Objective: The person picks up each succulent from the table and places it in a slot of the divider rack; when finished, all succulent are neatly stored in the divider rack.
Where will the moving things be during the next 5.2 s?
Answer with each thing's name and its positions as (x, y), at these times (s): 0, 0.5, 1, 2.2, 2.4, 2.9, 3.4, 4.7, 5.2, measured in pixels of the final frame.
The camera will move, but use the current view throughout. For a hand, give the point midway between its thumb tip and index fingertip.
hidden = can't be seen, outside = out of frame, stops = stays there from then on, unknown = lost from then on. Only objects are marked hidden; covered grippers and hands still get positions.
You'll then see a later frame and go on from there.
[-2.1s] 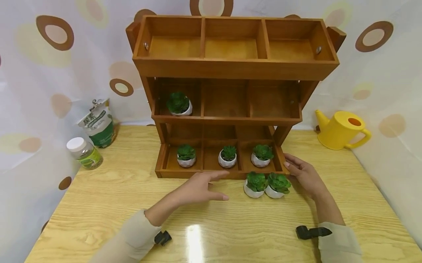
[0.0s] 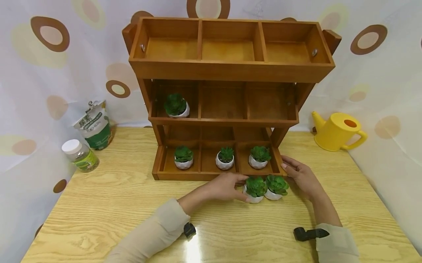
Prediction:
green succulent in white pot: (255, 189) (255, 190) (255, 190) (240, 145) (239, 136) (235, 112) (230, 99) (228, 106) (226, 107)
left hand: (254, 186) (256, 185) (256, 186) (242, 143) (243, 136) (239, 114) (234, 100) (233, 105) (233, 108)

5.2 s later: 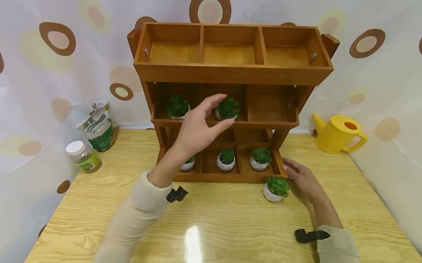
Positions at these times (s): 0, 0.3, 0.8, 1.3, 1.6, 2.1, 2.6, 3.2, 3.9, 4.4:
left hand: (234, 111) (242, 136) (251, 167) (257, 181) (261, 184) (270, 183) (273, 186) (277, 188) (282, 190) (282, 190)

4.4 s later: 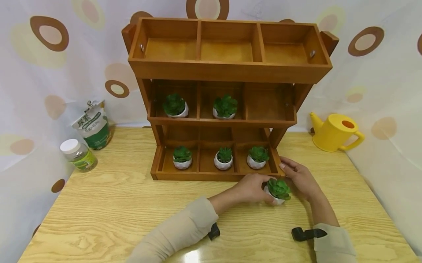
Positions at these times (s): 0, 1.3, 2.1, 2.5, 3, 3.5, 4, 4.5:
green succulent in white pot: (277, 191) (269, 153) (273, 117) (276, 109) (278, 104) (281, 107) (281, 106) (278, 109)
left hand: (280, 188) (272, 152) (275, 118) (279, 112) (279, 107) (280, 110) (279, 110) (279, 107)

